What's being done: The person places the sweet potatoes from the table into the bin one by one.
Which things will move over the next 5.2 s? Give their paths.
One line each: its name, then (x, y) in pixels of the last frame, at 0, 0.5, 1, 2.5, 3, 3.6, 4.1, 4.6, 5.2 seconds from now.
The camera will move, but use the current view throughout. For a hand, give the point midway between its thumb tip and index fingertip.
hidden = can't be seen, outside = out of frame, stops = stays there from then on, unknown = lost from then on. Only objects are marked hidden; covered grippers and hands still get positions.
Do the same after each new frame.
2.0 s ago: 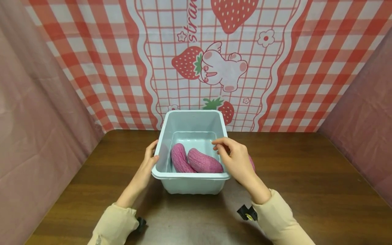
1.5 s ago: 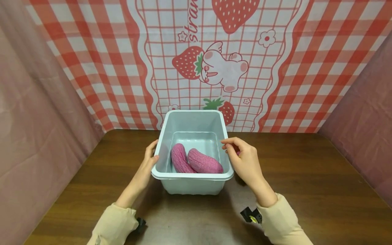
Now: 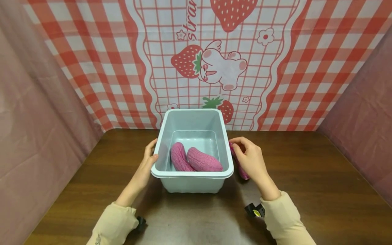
right hand: (235, 142) (238, 144) (240, 145) (242, 150) (246, 153) (246, 157) stops

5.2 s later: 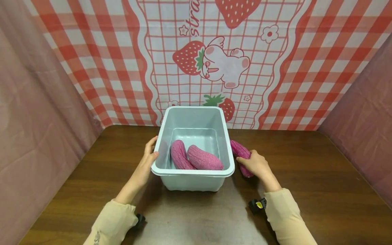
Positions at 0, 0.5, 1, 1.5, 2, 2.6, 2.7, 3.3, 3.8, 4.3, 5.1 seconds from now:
dark purple sweet potato with a pointed tip: (243, 156) (244, 153) (245, 149) (246, 148) (245, 145) (246, 143) (246, 143) (247, 141) (248, 140) stops
right hand: (246, 157) (248, 154) (252, 149) (252, 148) (252, 146) (254, 143) (254, 143) (255, 142) (257, 140) (259, 139) (259, 138)

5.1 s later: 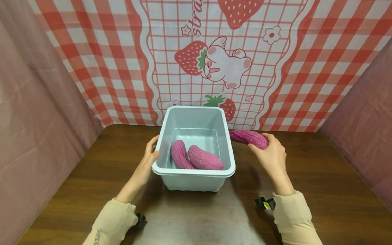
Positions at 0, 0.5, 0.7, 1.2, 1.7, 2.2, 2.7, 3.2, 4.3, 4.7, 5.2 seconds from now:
dark purple sweet potato with a pointed tip: (251, 137) (251, 136) (252, 136) (256, 132) (258, 127) (259, 125) (257, 125) (254, 124) (249, 125) stops
right hand: (260, 138) (260, 137) (261, 137) (266, 134) (271, 131) (272, 130) (270, 130) (268, 130) (264, 130) stops

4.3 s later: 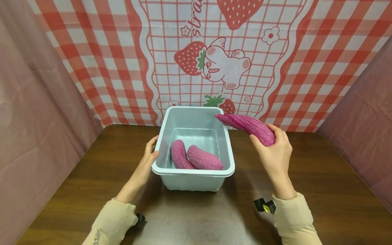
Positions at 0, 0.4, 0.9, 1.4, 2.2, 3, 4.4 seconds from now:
dark purple sweet potato with a pointed tip: (249, 125) (248, 125) (248, 124) (247, 125) (240, 125) (236, 127) (223, 130)
right hand: (263, 130) (263, 130) (262, 129) (260, 130) (253, 131) (248, 131) (235, 133)

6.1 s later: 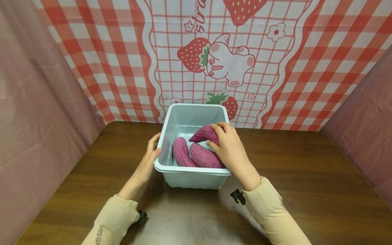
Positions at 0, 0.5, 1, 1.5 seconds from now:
dark purple sweet potato with a pointed tip: (208, 133) (201, 141) stops
right hand: (212, 134) (211, 137) (216, 135) (238, 133)

